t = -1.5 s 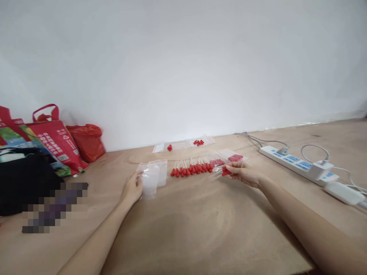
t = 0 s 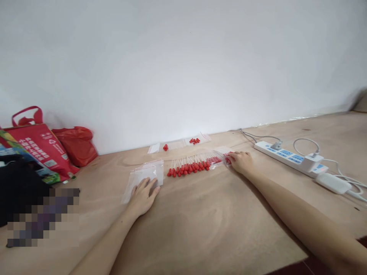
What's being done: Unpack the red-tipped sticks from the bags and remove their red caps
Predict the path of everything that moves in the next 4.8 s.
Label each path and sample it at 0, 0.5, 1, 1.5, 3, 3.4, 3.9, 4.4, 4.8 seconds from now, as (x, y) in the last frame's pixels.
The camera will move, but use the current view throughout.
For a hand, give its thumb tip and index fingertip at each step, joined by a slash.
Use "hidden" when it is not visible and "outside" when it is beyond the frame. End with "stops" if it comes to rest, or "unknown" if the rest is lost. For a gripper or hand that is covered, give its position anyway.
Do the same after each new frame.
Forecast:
clear zip bag of red-tipped sticks: (226, 157) (211, 178) (188, 201) (183, 215) (182, 206) (183, 210) (187, 200) stops
left hand: (157, 187)/(156, 180) (157, 182)/(158, 174) (186, 201)/(188, 184) (187, 193)/(197, 192) (188, 191)/(192, 194) (193, 199)/(190, 205) (184, 208)/(186, 189) (182, 203)/(184, 192) (184, 205)/(185, 194)
right hand: (230, 157)/(229, 157) (226, 152)/(227, 159) (193, 188)/(198, 193) (188, 200)/(196, 199) (199, 199)/(199, 201) (198, 203)/(202, 205) (207, 196)/(201, 201) (199, 211)/(197, 196) (203, 207)/(199, 196)

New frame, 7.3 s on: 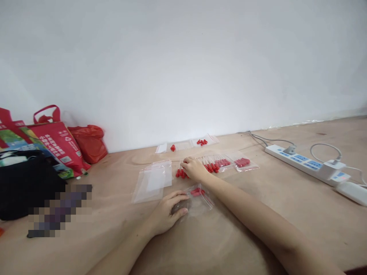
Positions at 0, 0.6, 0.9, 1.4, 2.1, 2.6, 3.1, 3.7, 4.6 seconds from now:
clear zip bag of red-tipped sticks: (194, 201) (196, 202) (197, 203) (199, 205) (200, 206) (192, 213) (160, 177) (155, 183) (155, 177)
bunch of red-tipped sticks: (195, 192) (195, 192) (195, 192) (202, 196) (211, 196) (230, 166) (193, 161) (192, 169) hidden
left hand: (186, 209)/(191, 200) (186, 206)/(191, 199) (187, 207)/(192, 198) (188, 210)/(193, 197) (187, 211)/(193, 198) (183, 202)/(182, 196) (152, 180)/(150, 180) (145, 182)/(147, 181) (167, 171)/(166, 169)
right hand: (184, 167)/(182, 169) (211, 180)/(210, 181) (207, 195)/(204, 192) (204, 200)/(208, 195) (212, 202)/(214, 199) (234, 164)/(231, 162) (191, 158)/(188, 156) (193, 173)/(188, 171) (236, 165)/(233, 165)

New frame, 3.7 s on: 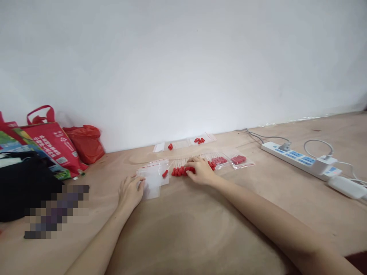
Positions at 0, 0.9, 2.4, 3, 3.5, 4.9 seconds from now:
clear zip bag of red-tipped sticks: (218, 160) (218, 160) (217, 160) (216, 145) (199, 198) (202, 200)
left hand: (142, 181)/(144, 180) (164, 170)/(163, 169) (162, 176)/(170, 173) (161, 178)/(171, 174) (160, 176)/(167, 174) (205, 206)/(207, 193)
right hand: (189, 172)/(185, 169) (232, 163)/(228, 163) (222, 159)/(223, 160) (221, 143)/(222, 143) (204, 189)/(208, 186) (215, 190)/(216, 179)

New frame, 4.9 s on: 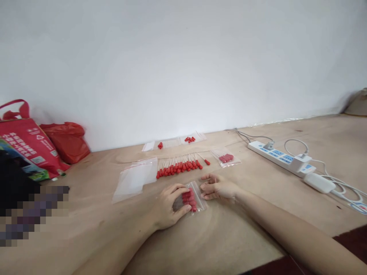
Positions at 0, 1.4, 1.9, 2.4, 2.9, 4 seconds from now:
clear zip bag of red-tipped sticks: (187, 200) (185, 208) (185, 208) (184, 207) (180, 208) (180, 212)
left hand: (189, 206)/(191, 192) (198, 192)/(199, 196) (197, 191)/(196, 196) (190, 187)/(194, 193) (189, 185)/(191, 190) (196, 192)/(193, 199)
right hand: (199, 190)/(202, 179) (198, 203)/(200, 179) (201, 201)/(199, 180) (200, 196)/(200, 185) (201, 190)/(197, 193) (198, 196)/(203, 201)

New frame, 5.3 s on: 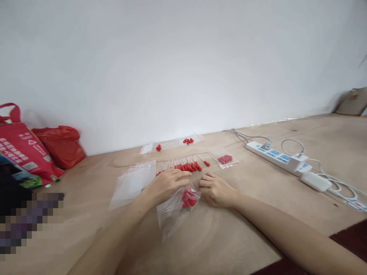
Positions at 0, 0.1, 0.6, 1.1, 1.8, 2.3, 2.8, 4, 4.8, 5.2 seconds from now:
clear zip bag of red-tipped sticks: (178, 209) (182, 209) (187, 203) (185, 201) (184, 204) (186, 202) (181, 202) (179, 203) (179, 206) (180, 208)
bunch of red-tipped sticks: hidden hidden hidden hidden (193, 196) (197, 191) (218, 155) (204, 164) stops
left hand: (185, 186)/(190, 186) (186, 197)/(192, 186) (180, 207)/(184, 192) (179, 204)/(184, 194) (175, 204)/(180, 197) (176, 203)/(179, 195) (171, 206)/(176, 193) (175, 213)/(178, 194) (176, 214)/(180, 193) (178, 215)/(181, 195)
right hand: (201, 194)/(203, 198) (205, 195)/(202, 199) (195, 203)/(190, 199) (191, 208)/(186, 196) (198, 212)/(184, 198) (194, 197)/(191, 194) (221, 158)/(221, 157) (191, 198)/(191, 198) (192, 208)/(187, 200) (194, 212)/(192, 203)

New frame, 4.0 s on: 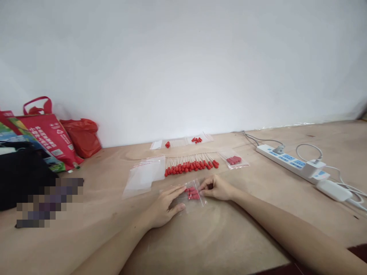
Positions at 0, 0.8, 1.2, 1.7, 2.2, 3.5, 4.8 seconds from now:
clear zip bag of red-tipped sticks: (189, 196) (188, 198) (190, 201) (187, 198) (179, 207) hidden (143, 176)
clear zip bag of red-tipped sticks: (233, 160) (233, 160) (233, 160) (233, 160) hidden (233, 160) (185, 201)
bunch of red-tipped sticks: (191, 194) (194, 194) (198, 195) (208, 179) (221, 151) hidden hidden
left hand: (183, 206)/(187, 188) (184, 206)/(188, 187) (186, 208)/(189, 189) (179, 208)/(183, 191) (175, 197)/(174, 191) unknown
right hand: (199, 193)/(199, 193) (200, 203)/(195, 195) (202, 206)/(200, 198) (212, 184)/(208, 180) (220, 154)/(221, 151) (231, 159)/(243, 158) (201, 192)/(197, 181)

